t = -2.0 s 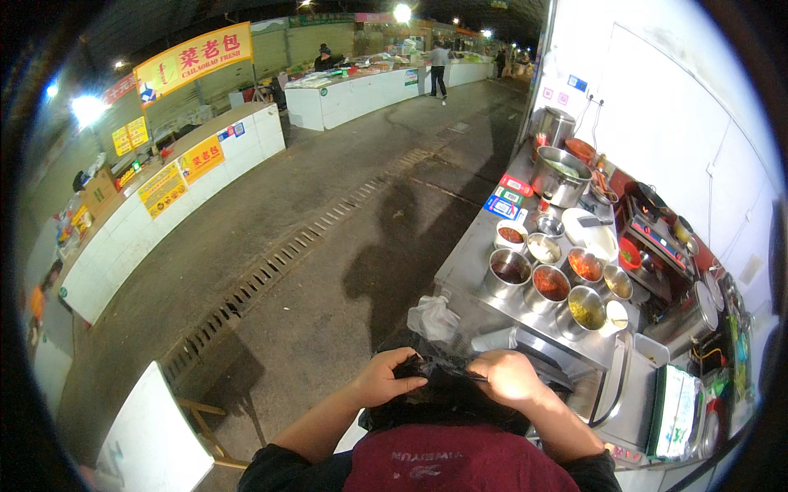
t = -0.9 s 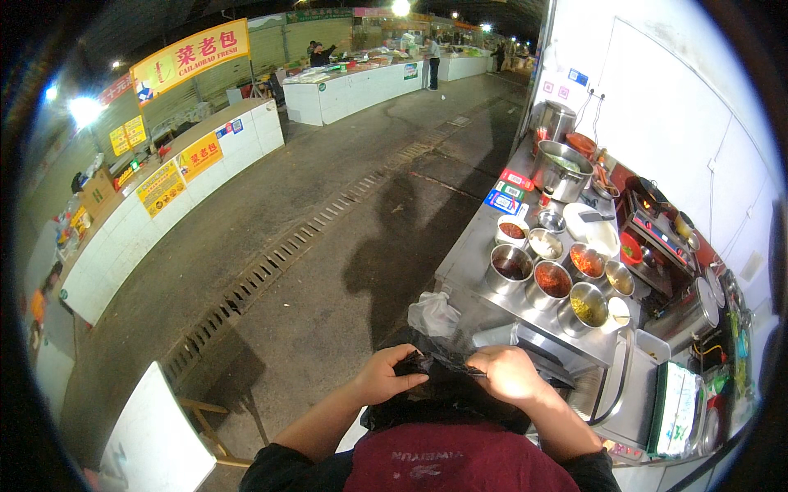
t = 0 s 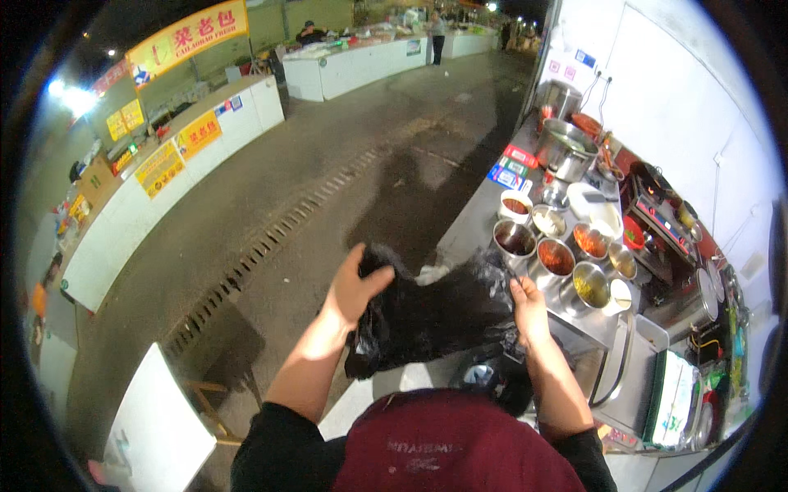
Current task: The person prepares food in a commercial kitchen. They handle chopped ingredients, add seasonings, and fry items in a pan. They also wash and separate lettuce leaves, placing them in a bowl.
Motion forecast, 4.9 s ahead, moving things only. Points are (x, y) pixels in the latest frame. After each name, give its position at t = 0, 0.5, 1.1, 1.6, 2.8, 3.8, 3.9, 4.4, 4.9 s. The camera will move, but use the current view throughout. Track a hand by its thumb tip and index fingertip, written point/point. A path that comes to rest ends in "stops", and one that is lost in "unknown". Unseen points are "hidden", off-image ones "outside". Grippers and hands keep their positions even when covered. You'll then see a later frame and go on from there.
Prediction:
black plastic trash bag: (433, 315) (445, 332) (471, 367) (487, 402) (494, 390) (481, 401) (484, 399) (481, 395) (476, 406)
left hand: (392, 274)/(385, 249) (405, 350)/(394, 341) (455, 415)/(458, 408) (487, 413)/(476, 418) (475, 356)/(465, 356) (447, 353)/(444, 351) (453, 348)/(450, 342) (462, 334)/(456, 328) (462, 331)/(456, 329)
right hand: (511, 279)/(504, 284) (491, 350)/(493, 338) (488, 419)/(493, 404) (513, 436)/(504, 442) (543, 410)/(547, 408) (533, 413)/(535, 411) (536, 405)/(539, 402) (545, 381)/(545, 384) (540, 386)/(539, 389)

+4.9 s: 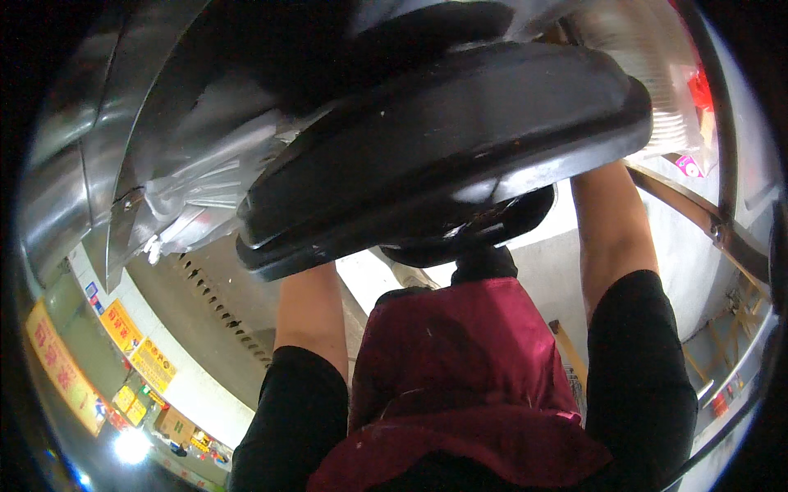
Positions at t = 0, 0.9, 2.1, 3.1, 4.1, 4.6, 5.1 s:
black plastic trash bag: (465, 224) (458, 211) (467, 206) (467, 211) (480, 222) (456, 188) (470, 207)
left hand: (323, 155)/(319, 158) (359, 239)/(398, 251) (405, 274)/(402, 256) (324, 166)/(319, 157) (310, 173)/(322, 167) (375, 241)/(389, 236) (350, 303)/(352, 298)
right hand: (535, 86)/(538, 87) (553, 152)/(549, 183) (547, 214)/(546, 212) (542, 121)/(546, 104) (536, 109)/(538, 103) (518, 214)/(553, 193) (553, 303)/(570, 287)

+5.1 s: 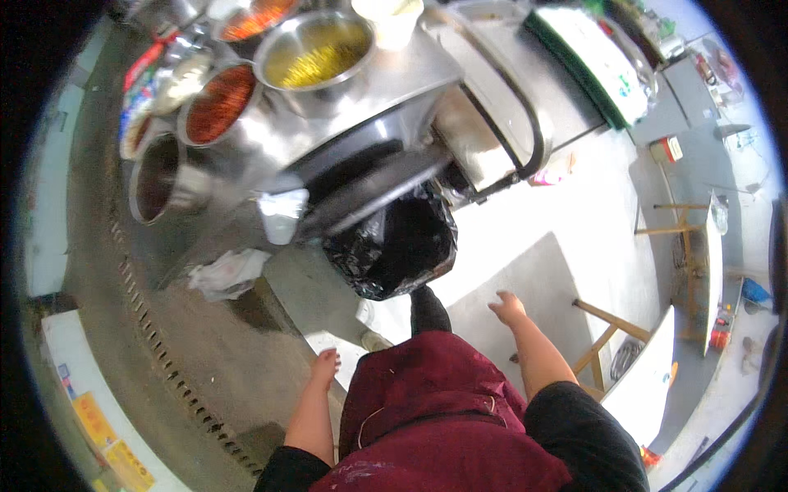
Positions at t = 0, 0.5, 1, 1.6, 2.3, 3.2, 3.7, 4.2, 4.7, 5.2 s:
large steel stockpot: hidden outside outside outside outside outside outside outside (86, 93) (54, 258)
clear plastic bag of lettuce: hidden outside outside outside outside outside outside outside (80, 86) (55, 247)
left hand: (335, 351)/(336, 350) (279, 424)/(282, 420) (371, 451)/(377, 448) (255, 469)/(259, 465) (197, 405)/(203, 404) (91, 162)/(95, 161) (131, 51)/(141, 53) (144, 20)/(145, 22) (89, 88)/(91, 89) (52, 206)/(57, 219)
right hand: (486, 305)/(497, 293) (458, 323)/(463, 306) (349, 367)/(338, 342) (234, 415)/(226, 390) (80, 324)/(81, 312) (99, 106)/(112, 93) outside outside (48, 145)/(47, 153) (53, 255)/(67, 274)

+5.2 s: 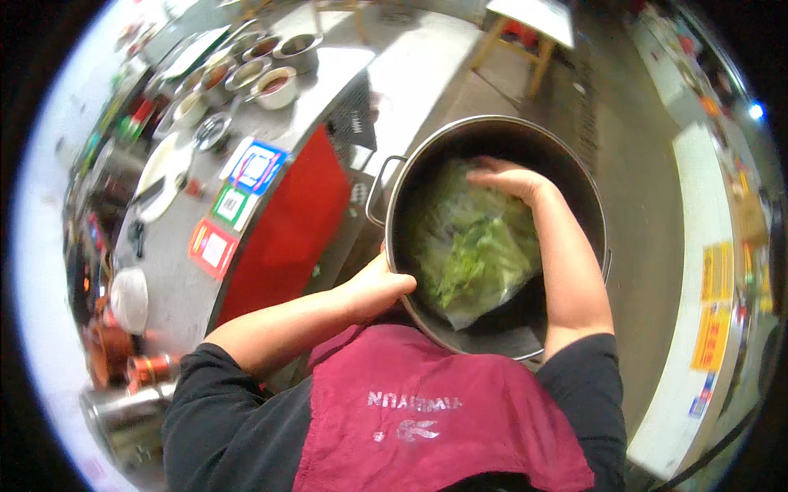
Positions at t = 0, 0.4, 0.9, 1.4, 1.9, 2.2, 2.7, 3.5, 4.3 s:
large steel stockpot: (496, 236) (594, 211) (630, 194) (636, 169) (648, 183) (652, 168) (633, 234) (580, 384) (560, 399)
clear plastic bag of lettuce: (478, 244) (587, 229) (624, 193) (635, 177) (638, 186) (644, 174) (631, 225) (579, 388) (555, 404)
left hand: (412, 283)/(424, 250) (532, 215)/(538, 206) (580, 166)/(585, 167) (583, 163)/(587, 159) (586, 164)/(593, 162) (591, 154)/(598, 151) (564, 213)/(571, 206) (526, 375)/(529, 366) (528, 380)/(526, 378)
right hand: (463, 183)/(470, 168) (589, 286)/(605, 254) (623, 217)/(647, 202) (642, 204)/(650, 197) (634, 210)/(645, 206) (642, 200)/(650, 203) (678, 301)/(679, 310) (613, 414)/(617, 415) (599, 402)/(617, 401)

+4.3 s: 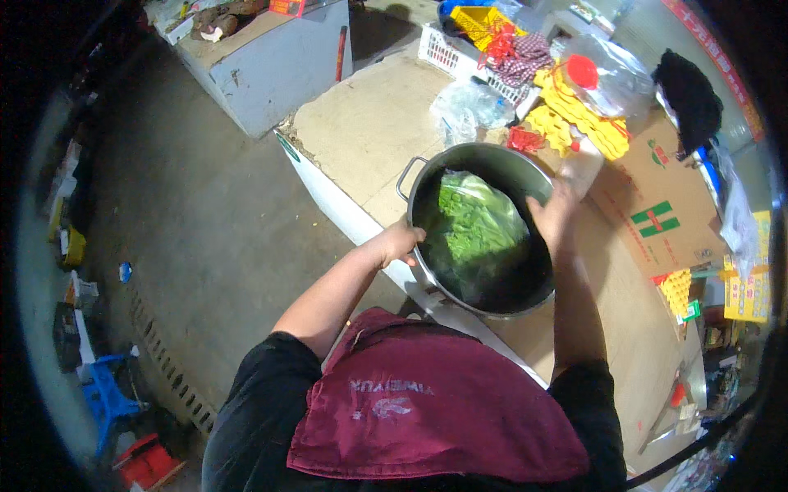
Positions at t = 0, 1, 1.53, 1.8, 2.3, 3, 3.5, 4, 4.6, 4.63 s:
large steel stockpot: (485, 230) (479, 205) (478, 205) (475, 208) (471, 181) stops
clear plastic bag of lettuce: (478, 231) (459, 217) (460, 214) (469, 221) (468, 187) (476, 185) (475, 185) (479, 190) (461, 190) (460, 189)
left hand: (422, 233)/(423, 238) (418, 205)/(418, 213) (414, 212)/(414, 197) (411, 212)/(410, 201) (462, 197)/(468, 181) (466, 183)/(466, 179) (454, 165)/(453, 161) (426, 225)/(435, 219) (396, 196)/(411, 185) (396, 197)/(412, 186)
right hand: (534, 199)/(551, 182) (479, 221)/(468, 195) (474, 205)/(460, 194) (494, 206)/(485, 196) (484, 200)/(487, 194) (474, 183)/(482, 181) (473, 198)/(482, 194) (555, 194)/(560, 202) (480, 210)/(485, 188) (484, 208)/(487, 188)

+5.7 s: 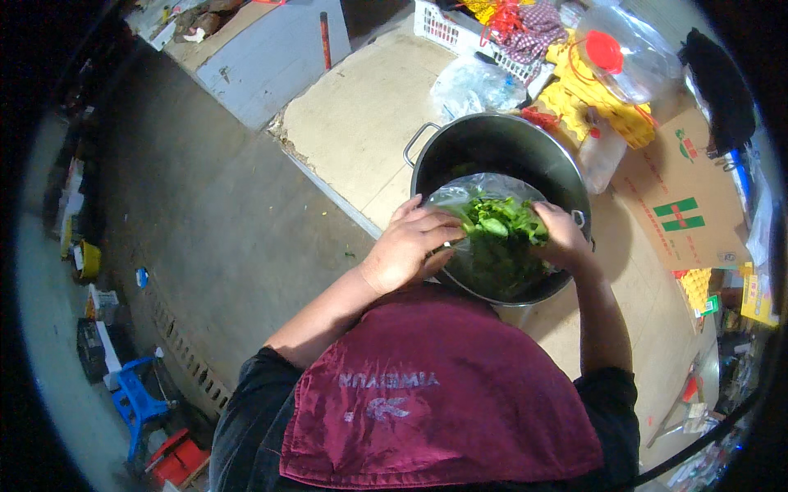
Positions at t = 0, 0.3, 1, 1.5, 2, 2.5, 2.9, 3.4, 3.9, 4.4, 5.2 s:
clear plastic bag of lettuce: (490, 231) (495, 235) (502, 266) (504, 232) (499, 237) (493, 236) (505, 234) (501, 236) (493, 232) (503, 221) (517, 225)
green lettuce head: (517, 221) (569, 197) (417, 199) (299, 175) (324, 178) (413, 181) (462, 170) stops
pale green lettuce head: hidden hidden hidden (456, 225) (456, 225) (456, 225) (466, 226) (486, 214) (560, 205) (525, 182) (560, 204)
left hand: (445, 254)/(457, 236) (442, 257)/(454, 240) (389, 168)/(434, 151) (391, 192)/(314, 127) (363, 191)/(328, 141) (368, 204)/(357, 192) (371, 204)/(356, 182) (433, 186)/(431, 180) (438, 187)/(450, 164) (465, 175)/(457, 122) (444, 222)/(456, 170)
right hand: (533, 244)/(531, 203) (599, 208)/(600, 181) (501, 235)/(479, 193) (490, 238)/(498, 209) (491, 232)/(503, 200) (555, 216)/(552, 204) (458, 249)/(477, 206) (493, 224)/(504, 197) (576, 196)/(573, 167) (538, 192)/(538, 163) (498, 288)/(496, 274)

